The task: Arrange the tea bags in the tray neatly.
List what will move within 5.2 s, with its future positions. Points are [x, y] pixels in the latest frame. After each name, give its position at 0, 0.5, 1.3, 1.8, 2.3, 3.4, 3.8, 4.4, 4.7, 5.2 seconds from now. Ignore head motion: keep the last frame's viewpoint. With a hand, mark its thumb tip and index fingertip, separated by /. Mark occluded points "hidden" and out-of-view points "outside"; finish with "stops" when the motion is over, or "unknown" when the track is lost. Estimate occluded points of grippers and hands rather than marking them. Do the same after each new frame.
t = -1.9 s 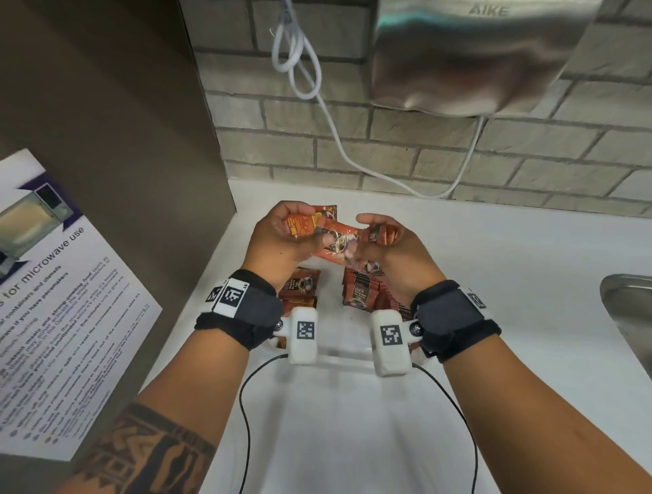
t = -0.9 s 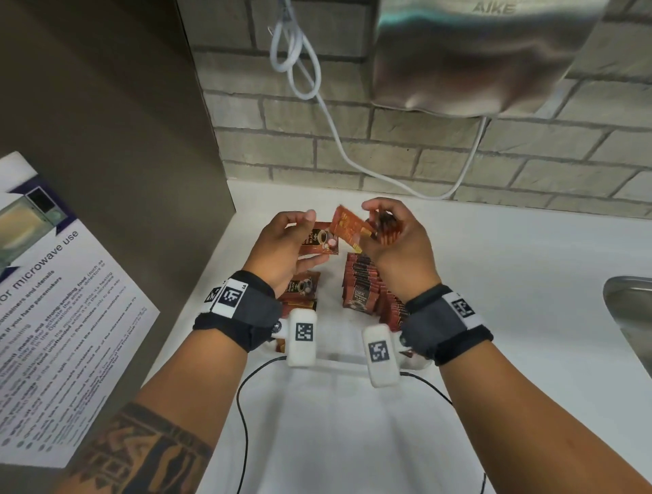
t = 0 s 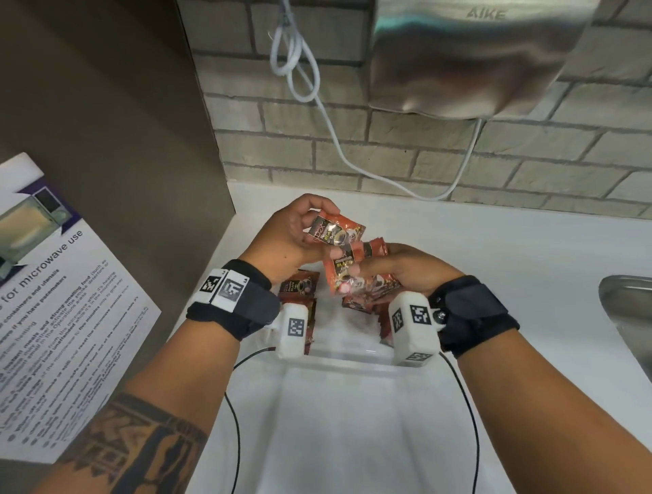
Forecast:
bunch of orange sachets: [349, 257] [369, 259] [362, 266] [356, 266] [350, 238] [336, 242] [337, 252] [340, 316] [349, 324] [352, 323]
single orange sachet: hidden hidden hidden hidden hidden hidden [359, 260] [360, 298] hidden hidden
left hand: [340, 256]/[335, 216] [328, 223]/[318, 203] [368, 289]/[389, 225] [356, 280]/[378, 233] [356, 211]/[350, 214] [354, 257]/[363, 230] [356, 273]/[358, 235] [338, 339]/[345, 324] [349, 341]/[343, 332] [351, 339]/[343, 334]
right hand: [352, 272]/[338, 264] [353, 239]/[352, 230] [343, 258]/[339, 254] [341, 258]/[335, 251] [349, 229]/[340, 231] [360, 228]/[359, 218] [362, 244]/[361, 244] [367, 284]/[364, 290] [373, 287]/[371, 291] [370, 291]/[369, 292]

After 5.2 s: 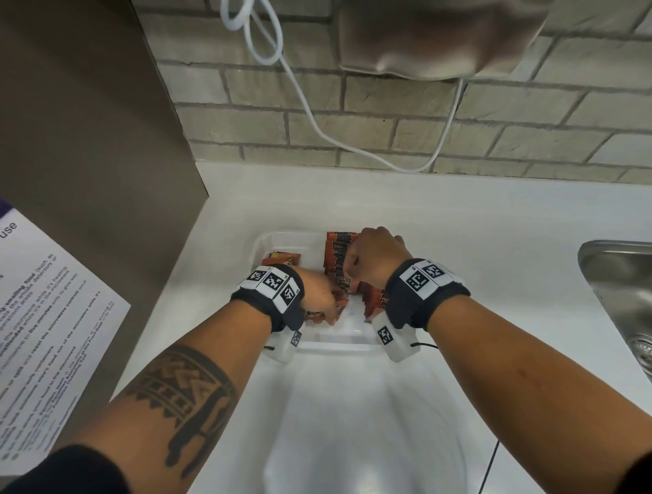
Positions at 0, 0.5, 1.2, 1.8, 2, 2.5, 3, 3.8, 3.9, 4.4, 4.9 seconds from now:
bunch of orange sachets: [335, 304] [336, 302] [297, 246] [286, 266] [321, 296] [337, 303] [340, 301] [323, 247] [317, 243] [322, 295] [341, 302]
single orange sachet: hidden hidden [335, 249] [345, 273] [343, 284] hidden hidden hidden hidden hidden hidden
single orange sachet: hidden hidden hidden hidden hidden hidden hidden hidden [331, 244] [346, 286] hidden
left hand: [335, 320]/[327, 316] [337, 318]/[334, 312] [319, 268]/[323, 256] [301, 293]/[289, 289] [331, 319]/[331, 308] [343, 322]/[337, 311] [345, 318]/[335, 315] [343, 271]/[350, 256] [345, 261]/[349, 253] [335, 318]/[324, 312] [347, 321]/[340, 315]
right hand: [351, 270]/[351, 271] [364, 253]/[355, 260] [354, 242]/[356, 241] [359, 258]/[352, 264] [355, 266]/[355, 272] [352, 269]/[352, 273] [359, 262]/[355, 266] [344, 253]/[344, 242] [346, 244]/[347, 238] [356, 269]/[357, 269] [351, 269]/[355, 261]

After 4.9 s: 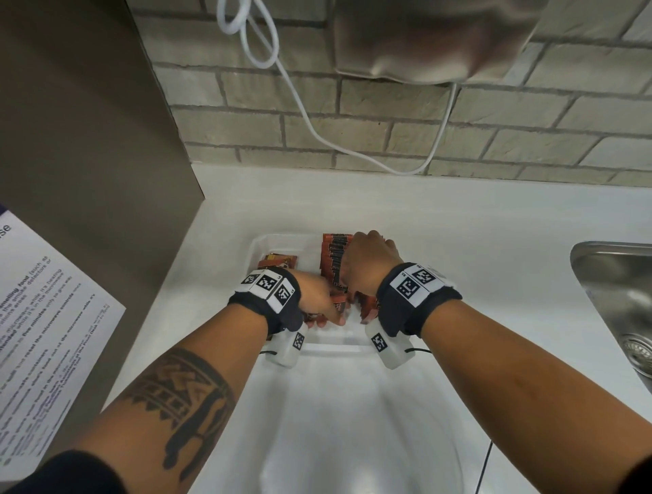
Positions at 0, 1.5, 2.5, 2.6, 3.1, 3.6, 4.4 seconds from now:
bunch of orange sachets: [337, 304] [305, 251] [340, 306] [340, 305] [342, 306] [342, 305] [316, 249]
left hand: [343, 323]/[336, 316] [332, 275]/[332, 269] [344, 326]/[334, 322] [343, 326]/[335, 322] [345, 324]/[329, 323] [346, 325]/[335, 322] [335, 273]/[342, 264]
right hand: [347, 270]/[351, 263] [345, 244]/[344, 242] [347, 276]/[347, 277] [348, 276]/[349, 277] [350, 272]/[349, 274] [351, 273]/[350, 274] [335, 254]/[336, 242]

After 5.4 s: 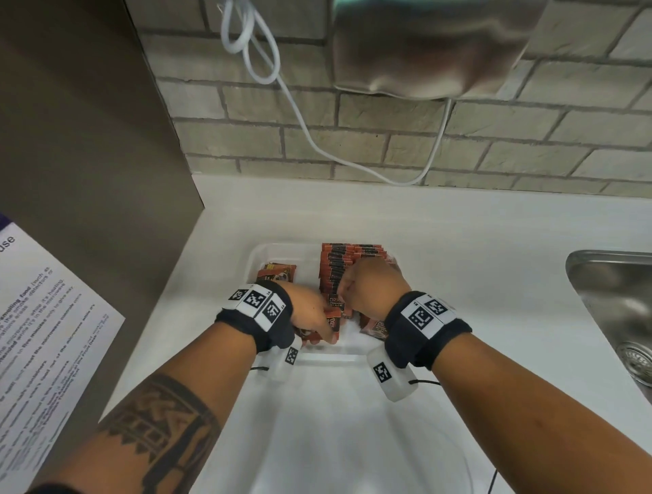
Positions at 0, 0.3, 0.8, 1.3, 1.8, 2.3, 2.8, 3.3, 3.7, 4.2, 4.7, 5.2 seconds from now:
bunch of orange sachets: [331, 321] [334, 319] [334, 319] [321, 268] [290, 279] [331, 322] [336, 322] [338, 320] [337, 319] [324, 278] [302, 307] [328, 339]
single orange sachet: hidden hidden hidden hidden [339, 283] [341, 307] hidden hidden hidden hidden hidden hidden
left hand: [338, 339]/[324, 335] [339, 339]/[327, 334] [339, 339]/[328, 335] [335, 294]/[340, 289] [306, 305]/[286, 307] [337, 343]/[322, 342] [343, 339]/[328, 338] [344, 340]/[326, 339] [344, 339]/[324, 338] [335, 305]/[336, 308] [307, 325]/[297, 321] [335, 350]/[335, 331]
right hand: [350, 293]/[344, 307] [350, 293]/[350, 309] [352, 284]/[348, 295] [338, 272]/[339, 266] [358, 270]/[351, 275] [348, 297]/[351, 303] [347, 291]/[348, 300] [350, 288]/[348, 299] [350, 289]/[348, 298] [339, 286]/[339, 280] [355, 292]/[348, 303] [350, 291]/[349, 301]

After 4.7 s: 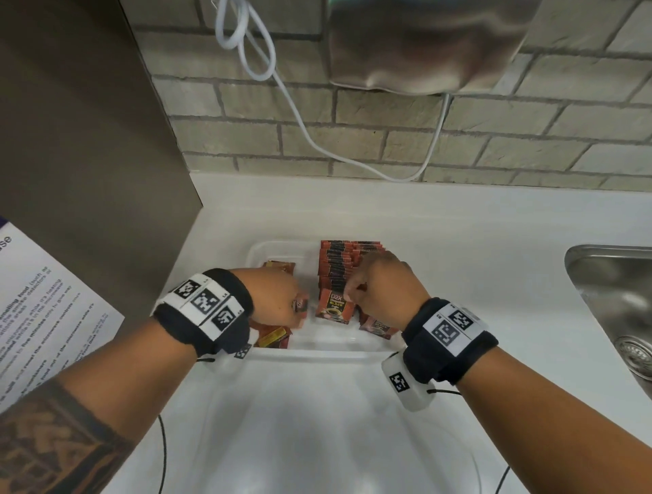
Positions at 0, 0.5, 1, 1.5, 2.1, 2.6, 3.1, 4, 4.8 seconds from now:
bunch of orange sachets: [301, 305] [327, 336] [321, 339] [322, 338] [329, 284] [328, 272] [339, 307] hidden hidden
left hand: [306, 322]/[296, 318] [334, 347]/[334, 328] [328, 336]/[324, 336] [330, 338]/[325, 333] [323, 313]/[336, 316] [332, 307]/[334, 281] [314, 324]/[328, 325] [324, 332]/[320, 333] [259, 295]/[272, 302]
right hand: [354, 289]/[347, 300] [349, 288]/[348, 298] [351, 285]/[350, 297] [349, 286]/[350, 290] [340, 274]/[344, 279] [348, 264]/[345, 265] [349, 293]/[348, 297] [350, 293]/[350, 299] [337, 281]/[328, 290]

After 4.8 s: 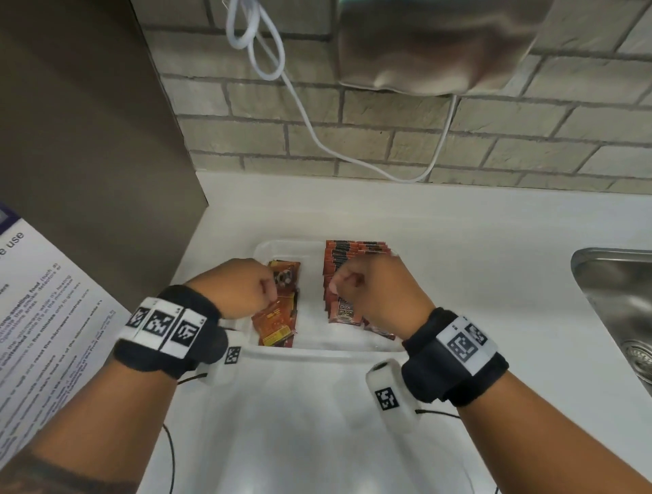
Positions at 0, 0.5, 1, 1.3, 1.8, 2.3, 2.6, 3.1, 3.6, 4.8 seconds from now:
pile of orange and brown sachets: [284, 276] [269, 278] [263, 279] [267, 277] [278, 250] [284, 230] [300, 246] [345, 255] [313, 244] [311, 242]
left hand: [265, 294]/[278, 301] [252, 306]/[255, 268] [238, 301]/[250, 264] [239, 299]/[249, 263] [247, 288]/[248, 262] [245, 228]/[249, 235] [283, 196]/[311, 211] [345, 247]/[349, 225] [318, 227]/[309, 207] [321, 243]/[313, 215]
right hand: [343, 281]/[334, 290] [269, 280]/[286, 275] [263, 269]/[273, 267] [268, 264]/[272, 267] [281, 233]/[288, 241] [286, 215]/[292, 219] [303, 228]/[304, 231] [358, 240]/[361, 234] [341, 250]/[345, 230] [334, 231]/[334, 224]

